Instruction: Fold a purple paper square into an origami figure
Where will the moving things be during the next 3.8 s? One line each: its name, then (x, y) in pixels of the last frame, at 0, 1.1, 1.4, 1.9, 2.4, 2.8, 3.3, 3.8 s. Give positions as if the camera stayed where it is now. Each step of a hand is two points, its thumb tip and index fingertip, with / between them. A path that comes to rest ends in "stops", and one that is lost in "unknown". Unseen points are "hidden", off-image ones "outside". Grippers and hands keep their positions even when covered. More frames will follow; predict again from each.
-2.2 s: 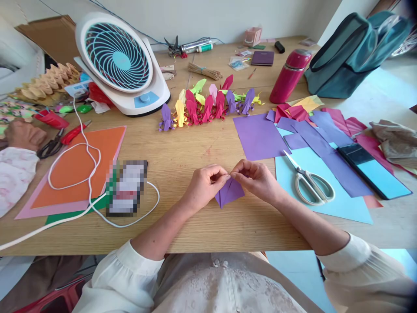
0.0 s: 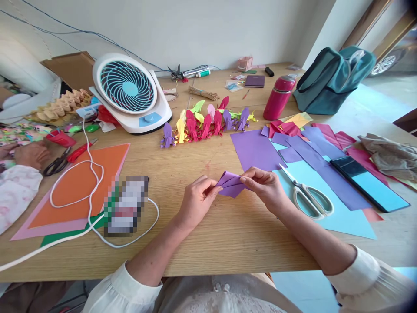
folded purple origami paper: (230, 184) (233, 188) (235, 190) (236, 191) (238, 193) (238, 190) (229, 188) (226, 189)
left hand: (219, 187)/(217, 193) (223, 189)/(220, 196) (224, 191)/(220, 199) (225, 193)/(220, 201) (226, 194)/(221, 202) (226, 193)/(220, 201) (226, 189)/(218, 198) (226, 189)/(226, 188)
right hand: (240, 178)/(243, 183) (238, 180)/(240, 184) (238, 180)/(240, 187) (238, 181)/(239, 186) (238, 180)/(241, 186) (241, 173)/(236, 178) (235, 179)/(235, 186) (234, 180)/(233, 184)

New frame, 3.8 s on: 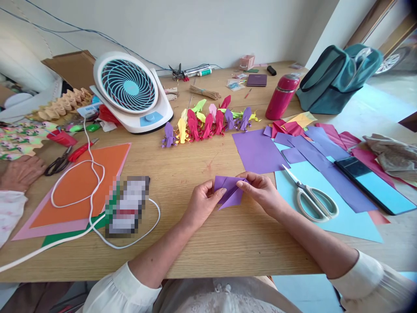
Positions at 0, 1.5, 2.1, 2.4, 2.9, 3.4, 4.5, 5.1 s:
folded purple origami paper: (229, 190) (233, 206) (232, 204) (240, 206) (238, 210) (233, 200) (232, 196) (230, 202)
left hand: (228, 190)/(228, 189) (228, 223)/(229, 208) (227, 199)/(224, 194) (230, 202)/(229, 198) (232, 193)/(233, 200) (223, 189)/(225, 196) (220, 189)/(219, 198) (211, 198)/(215, 198)
right hand: (237, 181)/(235, 185) (237, 207)/(228, 197) (238, 205)/(230, 193) (244, 194)/(239, 184) (239, 193)/(239, 195) (234, 183)/(236, 188) (235, 177)/(239, 183) (229, 183)/(233, 185)

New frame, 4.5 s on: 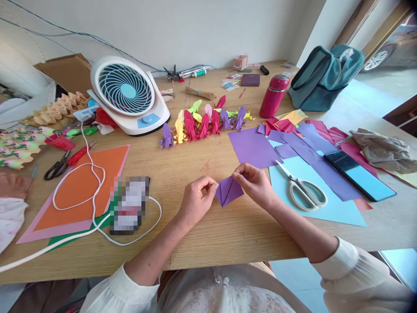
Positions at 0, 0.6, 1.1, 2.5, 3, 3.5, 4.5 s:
folded purple origami paper: (229, 190) (227, 196) (226, 198) (214, 193) stops
left hand: (217, 184)/(217, 193) (209, 193)/(214, 193) (221, 214)/(224, 206) (214, 204)/(214, 199) (211, 205)/(212, 206) (200, 196)/(208, 199) (200, 199)/(203, 205)
right hand: (232, 173)/(235, 178) (226, 179)/(230, 181) (238, 172)/(235, 171) (225, 199)/(217, 195) (222, 202)/(221, 207) stops

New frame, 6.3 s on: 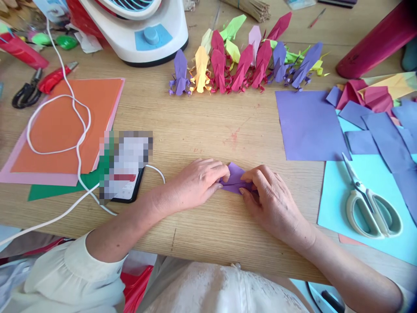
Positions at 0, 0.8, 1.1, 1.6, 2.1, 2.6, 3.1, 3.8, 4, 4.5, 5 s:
folded purple origami paper: (234, 178) (232, 178) (232, 178) (233, 178) (239, 181) (239, 179) (239, 179) (239, 179) (245, 180) (244, 184) (251, 173)
left hand: (221, 181)/(224, 186) (207, 201)/(226, 193) (210, 201)/(227, 190) (217, 208)/(231, 191) (216, 210)/(232, 192) (222, 215)/(233, 191) (230, 226)/(239, 192) (235, 219)/(239, 191) (240, 194)/(238, 191) (247, 185)/(242, 181) (269, 166)/(260, 163)
right hand: (247, 188)/(243, 186) (245, 187)/(239, 189) (246, 187)/(239, 188) (250, 186)/(240, 188) (270, 209)/(249, 201) (260, 206)/(247, 198) (261, 209)/(245, 198) (260, 203)/(249, 192) (266, 197)/(256, 186) (282, 194)/(270, 183) (266, 169)/(266, 172)

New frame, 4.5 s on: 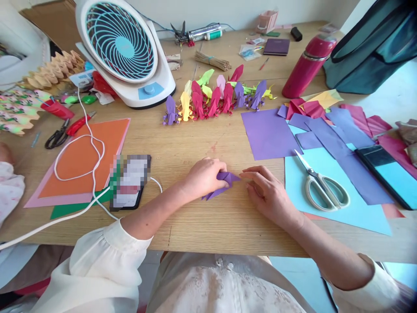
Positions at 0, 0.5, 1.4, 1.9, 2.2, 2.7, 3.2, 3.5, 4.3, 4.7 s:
folded purple origami paper: (223, 183) (222, 171) (220, 175) (219, 174) (216, 171) (213, 166) (221, 179) (221, 182) (224, 164) (223, 165)
left hand: (226, 183)/(221, 180) (232, 163)/(228, 164) (227, 163)/(225, 168) (223, 160)/(222, 163) (220, 156)/(218, 161) (216, 151)/(214, 157) (230, 166)/(225, 172) (232, 169)/(225, 174) (226, 156)/(222, 163) (227, 160)/(221, 164)
right hand: (249, 184)/(240, 178) (228, 165)/(233, 169) (226, 171)/(232, 178) (226, 174)/(233, 181) (227, 176)/(233, 183) (226, 177)/(235, 185) (227, 176)/(231, 182) (225, 177)/(231, 181) (231, 166)/(237, 176) (228, 173)/(236, 179)

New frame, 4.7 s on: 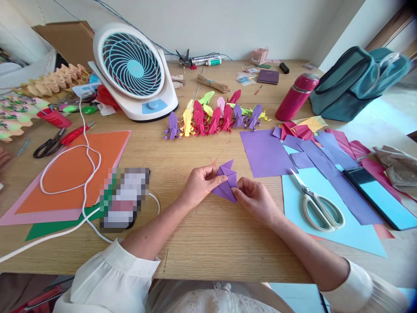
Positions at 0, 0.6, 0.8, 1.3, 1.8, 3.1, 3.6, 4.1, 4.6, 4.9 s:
folded purple origami paper: (225, 183) (223, 180) (227, 180) (232, 193) (224, 202) (226, 203) (224, 202) (224, 202) (226, 204) (223, 207)
left hand: (229, 178)/(222, 181) (228, 175)/(224, 175) (222, 170)/(220, 169) (225, 196)/(234, 199) (220, 212)/(226, 210) (223, 209)/(227, 209) (218, 213)/(226, 212) (213, 217)/(228, 214) (215, 225)/(227, 216) (218, 220)/(222, 218)
right hand: (230, 190)/(238, 197) (232, 187)/(236, 198) (236, 182)/(240, 195) (237, 192)/(247, 206) (236, 221)/(232, 216) (241, 215)/(235, 215) (242, 215)/(232, 217) (244, 221)/(229, 218) (256, 215)/(249, 214) (240, 217)/(241, 211)

